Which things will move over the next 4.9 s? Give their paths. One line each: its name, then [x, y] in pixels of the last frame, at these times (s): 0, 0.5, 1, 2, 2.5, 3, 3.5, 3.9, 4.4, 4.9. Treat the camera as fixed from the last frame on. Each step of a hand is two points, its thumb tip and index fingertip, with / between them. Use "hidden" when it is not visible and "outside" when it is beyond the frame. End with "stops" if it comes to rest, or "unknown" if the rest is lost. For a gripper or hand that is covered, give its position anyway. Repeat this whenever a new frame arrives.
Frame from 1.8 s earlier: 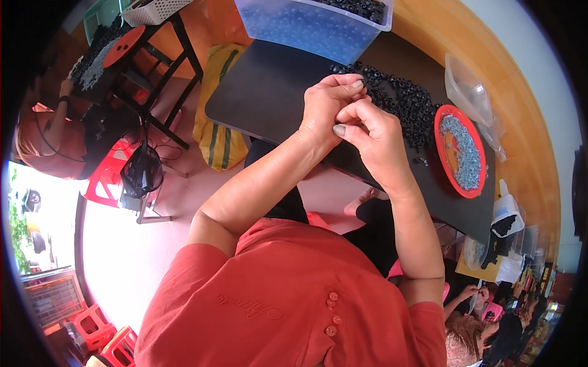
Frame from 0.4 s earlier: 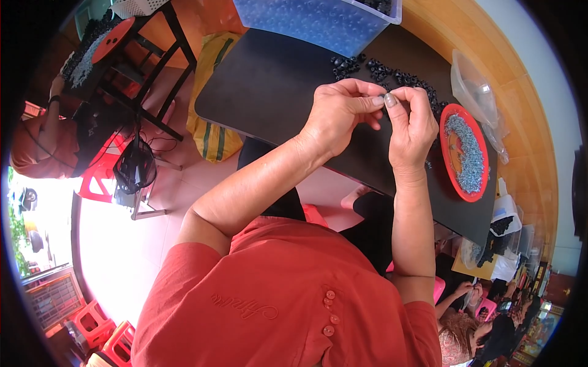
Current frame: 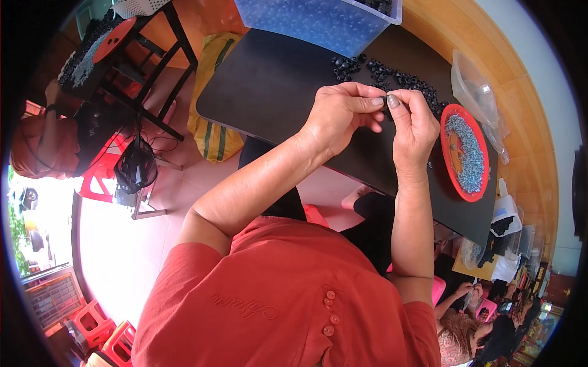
left hand: [378, 97]/[380, 97] [378, 97]/[378, 97] [375, 98]/[376, 99] [373, 93]/[375, 95] [373, 96]/[375, 98] [374, 99]/[372, 101] [370, 95]/[368, 95] [370, 95]/[375, 96] [369, 96]/[371, 94] [375, 99]/[378, 102]
right hand: [392, 97]/[394, 97] [391, 96]/[393, 94] [389, 100]/[390, 96] [391, 100]/[388, 97] [389, 101]/[388, 98] [386, 104]/[387, 99] [373, 109]/[382, 96] [382, 109]/[390, 100] [374, 110]/[386, 99] [381, 107]/[391, 104]

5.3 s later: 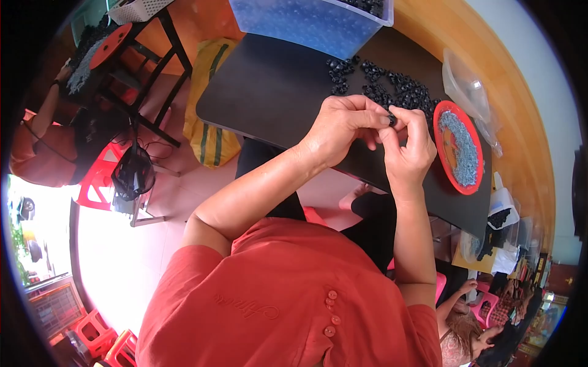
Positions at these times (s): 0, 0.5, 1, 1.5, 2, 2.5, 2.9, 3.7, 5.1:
small black plastic cap: [391, 119] [392, 126] [394, 127] [392, 138] [389, 133] [390, 136] [385, 133] [393, 135] [386, 123]
left hand: [382, 114]/[382, 117] [386, 124]/[385, 125] [389, 130]/[387, 131] [390, 140]/[386, 139] [386, 137]/[382, 133] [387, 139]/[383, 139] [384, 138]/[377, 133] [391, 132]/[385, 135] [377, 114]/[378, 120]
right hand: [385, 124]/[393, 111] [388, 129]/[395, 117] [403, 131]/[402, 120] [401, 138]/[396, 132] [392, 132]/[394, 129] [392, 135]/[394, 132] [390, 131]/[390, 132] [396, 134]/[398, 129] [379, 130]/[390, 117]

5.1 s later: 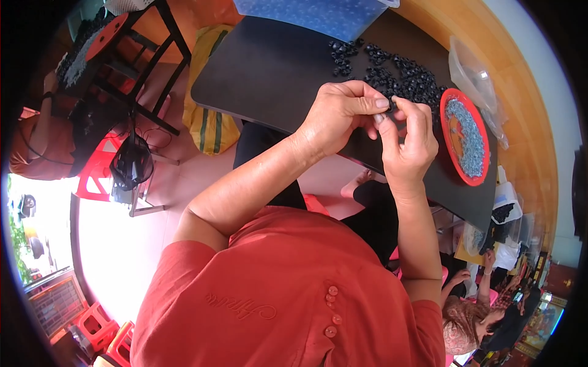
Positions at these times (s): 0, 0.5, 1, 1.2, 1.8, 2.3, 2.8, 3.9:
small black plastic cap: [391, 106] [395, 106] [390, 113] [391, 114] [392, 118] outside hidden hidden
left hand: [383, 96]/[383, 103] [381, 94]/[385, 104] [380, 102]/[385, 108] [383, 109]/[386, 109] [383, 113]/[380, 114] [387, 109]/[387, 115] [386, 118]/[387, 121] [339, 55]/[332, 44]
right hand: [385, 113]/[397, 100] [388, 108]/[398, 98] [386, 116]/[396, 105] [387, 113]/[397, 105] [383, 119]/[392, 106] outside [436, 72]/[436, 66] [426, 85]/[429, 81]

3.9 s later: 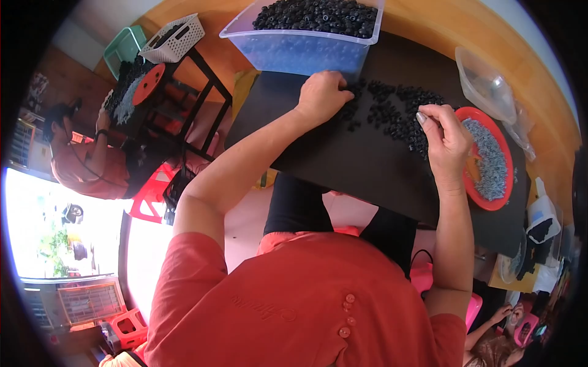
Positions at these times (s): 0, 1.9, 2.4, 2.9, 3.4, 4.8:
small black plastic cap: hidden [399, 102] [405, 108] [407, 112] [409, 116] [410, 110]
left hand: [349, 96]/[342, 86] [392, 95]/[401, 98] [400, 102]/[404, 108] [403, 107]/[405, 113] [403, 110]/[408, 114] [405, 106]/[405, 109]
right hand: [424, 114]/[425, 109] [458, 133]/[462, 128] [474, 176]/[472, 174] [471, 169]/[469, 165] [467, 169]/[465, 165] [452, 168]/[455, 164]

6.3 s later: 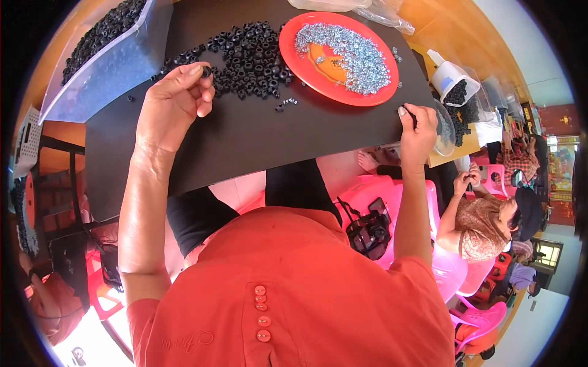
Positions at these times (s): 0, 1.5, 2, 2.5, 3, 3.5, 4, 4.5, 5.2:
small black plastic cap: [207, 72] [211, 57] [210, 58] [212, 55] [152, 127] [136, 139] [124, 110] [133, 112] [140, 110]
left hand: [191, 68]/[204, 69] [203, 58]/[213, 58] [199, 58]/[211, 58] [202, 57]/[207, 58] [146, 129]/[154, 127] [128, 144]/[137, 137] [118, 114]/[126, 110] [124, 118]/[134, 112] [133, 115]/[139, 111]
right hand: [402, 110]/[408, 105] [213, 56]/[209, 52] [216, 54]/[211, 49] [221, 53]/[216, 49] [185, 77]/[181, 74] [141, 91]/[143, 86] [139, 151]/[128, 152] [151, 155]/[143, 153] [139, 99]/[138, 96]

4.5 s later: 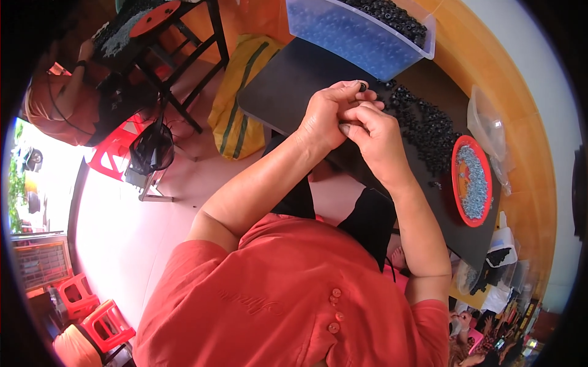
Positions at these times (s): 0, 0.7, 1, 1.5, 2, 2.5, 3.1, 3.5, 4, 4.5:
small black plastic cap: [363, 87] [373, 95] [382, 102] [381, 107] [381, 109] [383, 112] [380, 105] [384, 110] [383, 114] [382, 110]
left hand: [353, 81]/[362, 87] [366, 91]/[370, 94] [375, 100]/[378, 101] [373, 104]/[375, 105] [373, 105]/[375, 109] [376, 107]/[377, 111] [373, 102]/[376, 105] [375, 104]/[379, 107] stops
right hand: [349, 126]/[344, 118] [395, 96]/[392, 91] [391, 99]/[387, 94] [387, 105]/[386, 103] [387, 106]/[387, 102] [391, 109]/[390, 104] [380, 117]/[382, 102] [384, 116]/[386, 103] [383, 119]/[386, 109] [387, 116]/[386, 105]

